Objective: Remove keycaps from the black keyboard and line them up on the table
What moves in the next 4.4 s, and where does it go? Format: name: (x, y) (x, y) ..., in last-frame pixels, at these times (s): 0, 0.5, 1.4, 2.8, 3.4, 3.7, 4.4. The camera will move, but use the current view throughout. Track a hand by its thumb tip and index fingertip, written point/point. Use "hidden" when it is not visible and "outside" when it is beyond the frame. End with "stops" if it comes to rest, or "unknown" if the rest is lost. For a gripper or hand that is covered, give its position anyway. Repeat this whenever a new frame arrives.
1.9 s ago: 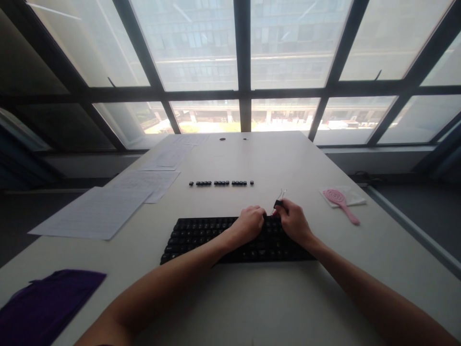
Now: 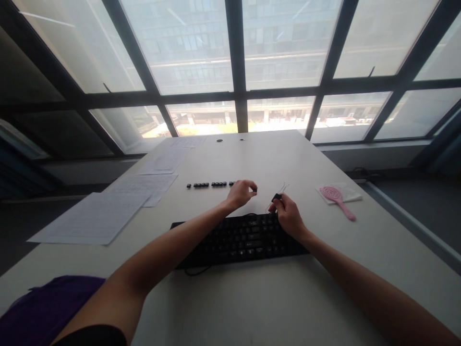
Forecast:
black keycap: (254, 193) (254, 185) stops
left hand: (256, 194)/(258, 191) (255, 186)/(255, 183) (268, 214)/(277, 211) (275, 217)/(271, 217) (269, 214)/(274, 206) (271, 216)/(279, 212) (271, 214)/(273, 211)

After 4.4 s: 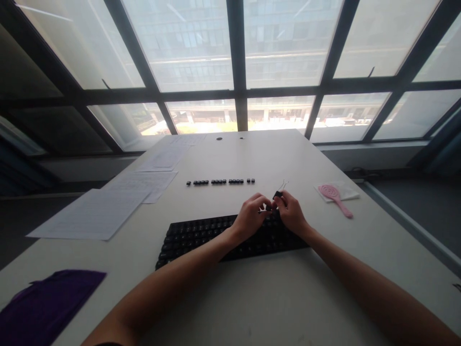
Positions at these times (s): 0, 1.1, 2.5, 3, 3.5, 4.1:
wire keycap puller: (277, 195) (274, 197) (273, 197) (274, 196) (287, 183) (186, 214)
black keycap: (264, 207) (257, 179) stops
left hand: (270, 211)/(272, 208) (257, 182)/(259, 181) (255, 183)/(261, 176) (228, 184)/(231, 182) (169, 232)/(173, 228) (164, 240)/(172, 237)
right hand: (275, 198)/(275, 203) (272, 201)/(272, 206) (272, 201)/(271, 206) (271, 200)/(271, 205) (283, 182)/(282, 188) (184, 219)/(185, 225)

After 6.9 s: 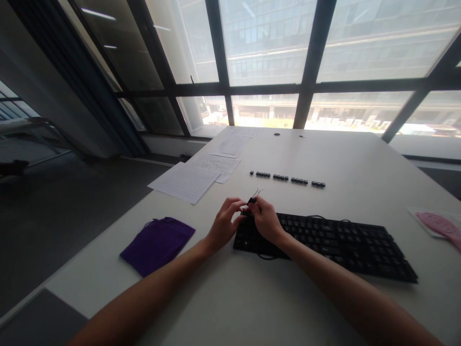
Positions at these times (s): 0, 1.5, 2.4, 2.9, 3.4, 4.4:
black keycap: (244, 211) (246, 179) (249, 175) stops
left hand: (244, 214)/(246, 206) (247, 181)/(247, 174) (252, 178)/(248, 173) (252, 178)/(248, 173) (249, 179)/(248, 175) (252, 217)/(252, 217)

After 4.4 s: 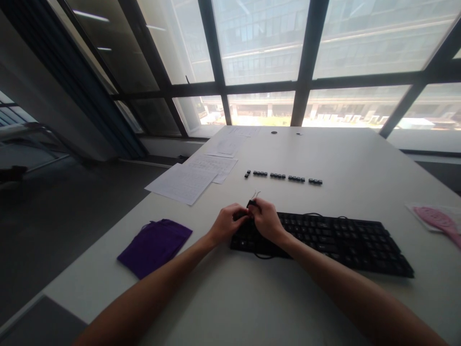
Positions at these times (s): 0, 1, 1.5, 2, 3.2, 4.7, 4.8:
wire keycap puller: (251, 203) (253, 198) (257, 196) (256, 196) (258, 195) (259, 199) (261, 199)
black keycap: hidden (246, 211) (243, 188) (249, 179) stops
left hand: (249, 217)/(249, 216) (246, 213)/(249, 209) (246, 190)/(245, 184) (249, 180)/(252, 180) (248, 178)/(245, 169) (254, 216)/(256, 211) (254, 215)/(256, 209)
right hand: (251, 206)/(251, 212) (252, 201)/(250, 206) (254, 198)/(251, 203) (253, 199)/(252, 205) (256, 196)/(253, 202) (257, 203)/(256, 208) (258, 201)/(257, 207)

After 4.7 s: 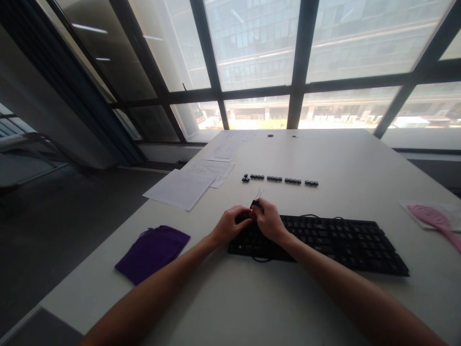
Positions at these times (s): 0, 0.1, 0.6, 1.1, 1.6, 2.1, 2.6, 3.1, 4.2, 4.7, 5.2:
wire keycap puller: (255, 203) (257, 202) (258, 199) (258, 199) (257, 199) (256, 200) (257, 200) (263, 195) (259, 209) (264, 202) (266, 201)
black keycap: hidden hidden (250, 213) (253, 184) (252, 179) stops
left hand: (251, 219)/(253, 214) (251, 219)/(253, 213) (249, 217)/(252, 215) (254, 187)/(254, 186) (252, 181)/(253, 179) (250, 181)/(250, 175) (246, 183)/(240, 173) (246, 189)/(246, 179) (257, 223)/(259, 220) (256, 219)/(256, 212) (256, 218)/(259, 215)
right hand: (253, 206)/(253, 211) (254, 205)/(254, 210) (256, 201)/(255, 206) (256, 201)/(254, 205) (254, 202)/(253, 207) (253, 203)/(253, 209) (254, 202)/(253, 209) (260, 197)/(259, 203) (259, 212)/(258, 217) (261, 205)/(259, 208) (263, 204)/(262, 208)

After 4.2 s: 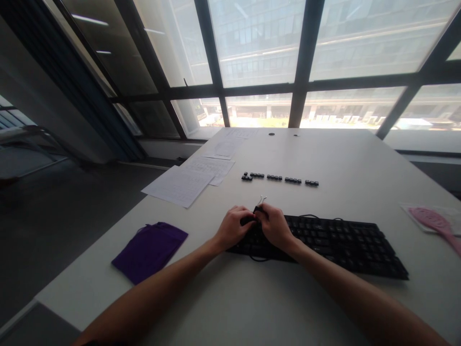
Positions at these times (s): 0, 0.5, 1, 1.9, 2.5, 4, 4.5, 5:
wire keycap puller: (258, 209) (264, 201) (265, 200) (265, 200) (265, 200) (257, 210) (267, 204) (266, 202)
black keycap: hidden (252, 214) (255, 215) (255, 182) stops
left hand: (255, 222)/(258, 219) (255, 218)/(255, 211) (255, 217)/(258, 214) (256, 183)/(257, 182) (254, 180)/(255, 178) (251, 215)/(256, 217) (261, 223)/(262, 219) (258, 216)/(261, 209)
right hand: (258, 211)/(257, 216) (260, 204)/(258, 207) (262, 203)/(261, 207) (261, 202)/(260, 207) (262, 202)/(260, 208) (259, 214)/(257, 220) (264, 208)/(263, 214) (265, 205)/(263, 208)

